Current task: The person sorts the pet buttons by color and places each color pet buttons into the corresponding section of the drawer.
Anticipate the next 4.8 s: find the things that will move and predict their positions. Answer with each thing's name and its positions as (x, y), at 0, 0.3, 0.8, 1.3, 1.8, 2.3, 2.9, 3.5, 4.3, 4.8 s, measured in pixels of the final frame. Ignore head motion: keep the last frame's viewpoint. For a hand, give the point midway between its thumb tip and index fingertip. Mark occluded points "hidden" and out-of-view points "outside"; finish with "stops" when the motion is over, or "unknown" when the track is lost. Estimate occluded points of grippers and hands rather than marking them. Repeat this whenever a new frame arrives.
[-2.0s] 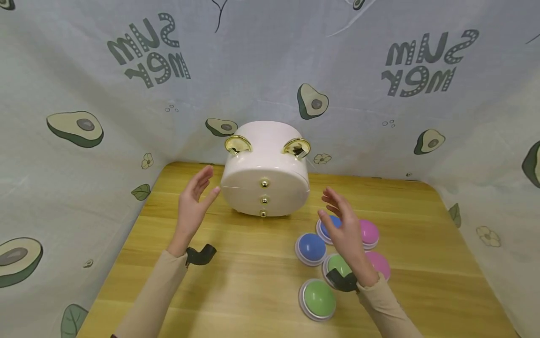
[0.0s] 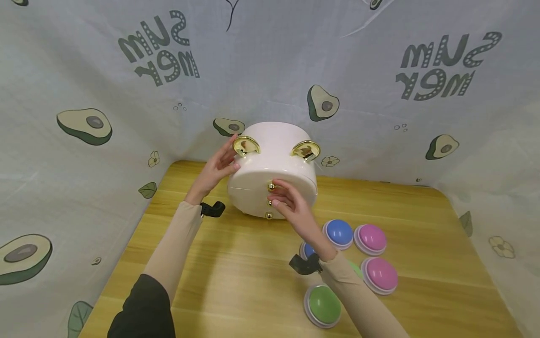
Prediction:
white arched drawer with gold knob: (272, 183) (272, 183) (272, 193) (272, 202) (271, 207) stops
right hand: (282, 192) (282, 192) (284, 207) (283, 225) (283, 237) (283, 243) (282, 248) (300, 249) (345, 270) (343, 291)

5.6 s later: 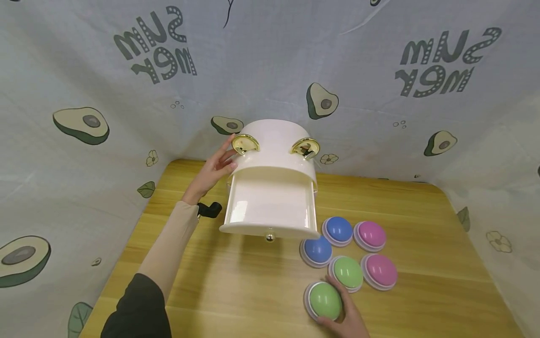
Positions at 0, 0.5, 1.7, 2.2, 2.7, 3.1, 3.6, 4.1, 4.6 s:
green pet button: (324, 301) (324, 302) (359, 246) (343, 223) (302, 207) (276, 199) (256, 194) (252, 195) (250, 201)
right hand: (332, 300) (329, 303) (370, 247) (354, 222) (311, 207) (283, 198) (263, 192) (258, 193) (256, 198)

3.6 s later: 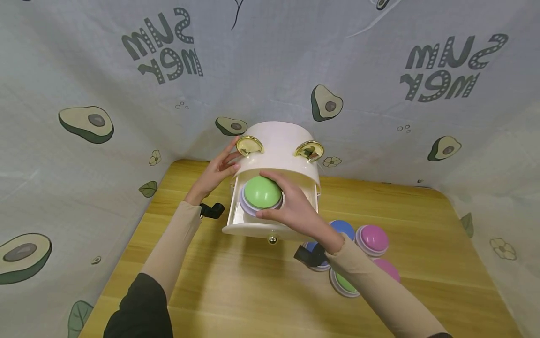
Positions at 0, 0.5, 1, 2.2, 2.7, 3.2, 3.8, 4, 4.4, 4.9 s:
green pet button: (261, 195) (256, 196) (254, 202) stops
right hand: (267, 194) (262, 195) (260, 200) (274, 190) (301, 186) (335, 197) (374, 216) (378, 220) (386, 230) (387, 252)

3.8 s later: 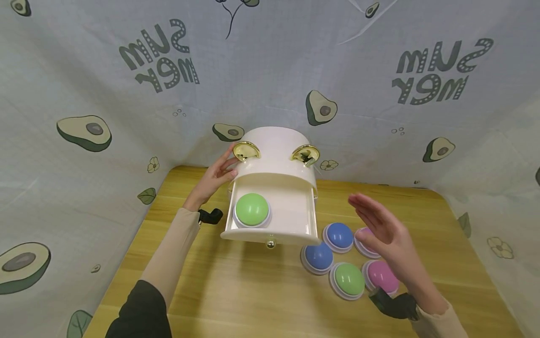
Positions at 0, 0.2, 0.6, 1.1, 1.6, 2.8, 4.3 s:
green pet button: (348, 280) (348, 280) (348, 280) (348, 280) (348, 280) (346, 281) (357, 228)
right hand: (368, 217) (372, 221) (381, 231) (383, 253) (373, 277) (357, 282) (370, 229)

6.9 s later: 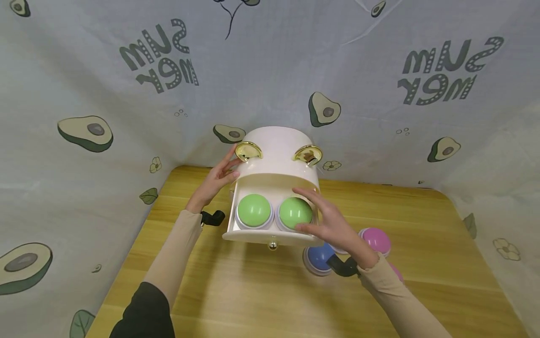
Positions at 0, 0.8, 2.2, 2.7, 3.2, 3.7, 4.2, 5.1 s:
white arched drawer with gold knob: (273, 217) (273, 217) (267, 209) (267, 206) (269, 197) (270, 189) (272, 182) (273, 182)
right hand: (304, 209) (312, 207) (277, 254) (275, 245) (279, 220) (280, 206) (282, 192) (284, 193)

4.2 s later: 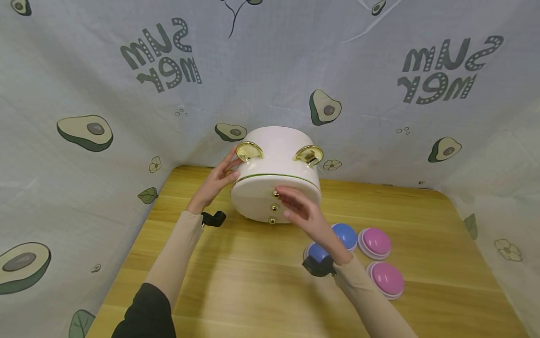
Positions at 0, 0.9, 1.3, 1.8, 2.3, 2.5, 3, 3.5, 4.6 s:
white rectangular drawer with gold knob: (274, 206) (274, 206) (274, 206) (274, 206) (274, 205) (274, 205) (274, 209) (280, 225) (277, 238)
right hand: (290, 201) (292, 202) (296, 214) (290, 218) (285, 215) (285, 215) (284, 222) (288, 246) (290, 273)

